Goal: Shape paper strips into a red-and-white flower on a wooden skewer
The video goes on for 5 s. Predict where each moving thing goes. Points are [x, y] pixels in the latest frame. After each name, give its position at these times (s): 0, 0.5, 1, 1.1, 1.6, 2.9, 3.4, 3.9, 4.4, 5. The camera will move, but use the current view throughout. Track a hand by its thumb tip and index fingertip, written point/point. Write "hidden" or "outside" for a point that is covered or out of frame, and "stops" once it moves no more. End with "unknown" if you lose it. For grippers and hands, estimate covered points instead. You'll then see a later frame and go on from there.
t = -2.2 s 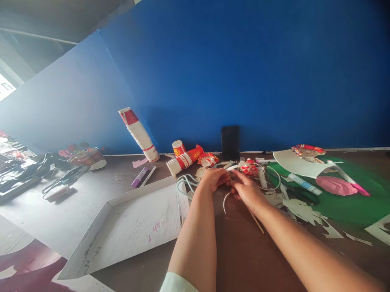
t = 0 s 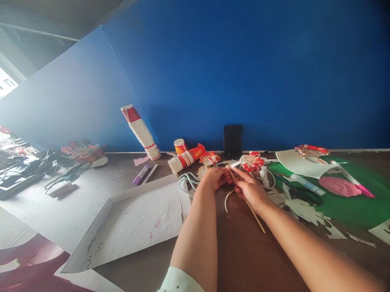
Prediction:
red-and-white paper flower with white strip: [252, 162] [253, 163] [251, 162] [251, 161] [250, 161] [251, 163] [253, 163] [257, 169] [254, 169] [253, 167]

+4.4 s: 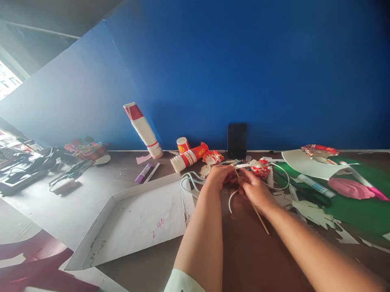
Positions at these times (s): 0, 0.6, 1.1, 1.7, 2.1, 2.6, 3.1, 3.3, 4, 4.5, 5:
wooden skewer: [255, 210] [257, 213] [260, 215] [260, 214] [260, 214] [262, 215] [262, 215] [262, 216] [261, 214] [260, 214] [258, 213]
red-and-white paper flower with white strip: [260, 169] [258, 167] [259, 170] [254, 168] [257, 169] [259, 167] [259, 163] [260, 164] [260, 164] [259, 165] [256, 160]

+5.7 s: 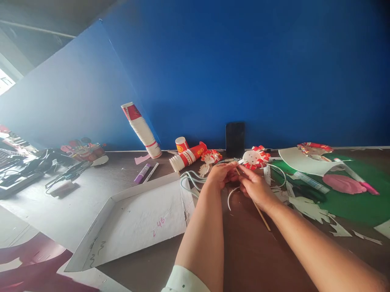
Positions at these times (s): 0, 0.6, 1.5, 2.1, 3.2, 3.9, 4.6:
red-and-white paper flower with white strip: [256, 157] [254, 163] [256, 165] [257, 157] [258, 166] [258, 161] [257, 167]

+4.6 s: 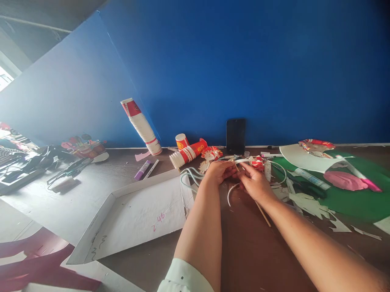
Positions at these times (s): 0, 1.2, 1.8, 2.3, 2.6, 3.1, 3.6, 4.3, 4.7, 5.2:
red-and-white paper flower with white strip: [258, 163] [255, 155] [257, 162] [256, 158] [258, 157] [258, 155] [257, 157] [258, 156] [258, 156] [255, 155]

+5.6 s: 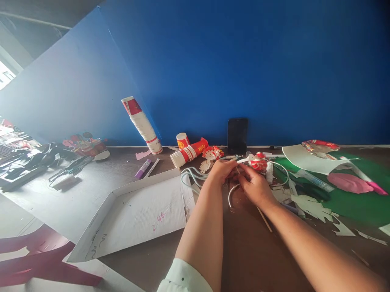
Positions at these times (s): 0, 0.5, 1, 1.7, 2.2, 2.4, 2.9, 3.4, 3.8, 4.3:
wooden skewer: [260, 211] [260, 210] [265, 209] [265, 213] [266, 211] [266, 207] [266, 204] [267, 209] [269, 213] [268, 217]
red-and-white paper flower with white strip: [258, 162] [260, 155] [269, 157] [268, 160] [270, 159] [272, 158] [271, 158] [267, 159] stops
left hand: [240, 162]/[236, 166] [243, 163]/[238, 167] [251, 159]/[246, 164] [249, 163]/[247, 167] [252, 159]/[249, 166] [251, 160]/[248, 166] [248, 157]/[245, 167] stops
right hand: [239, 175]/[237, 163] [243, 174]/[239, 164] [249, 169]/[245, 161] [249, 172]/[247, 167] [251, 173]/[248, 167] [252, 171]/[248, 164] [250, 166]/[246, 164] unknown

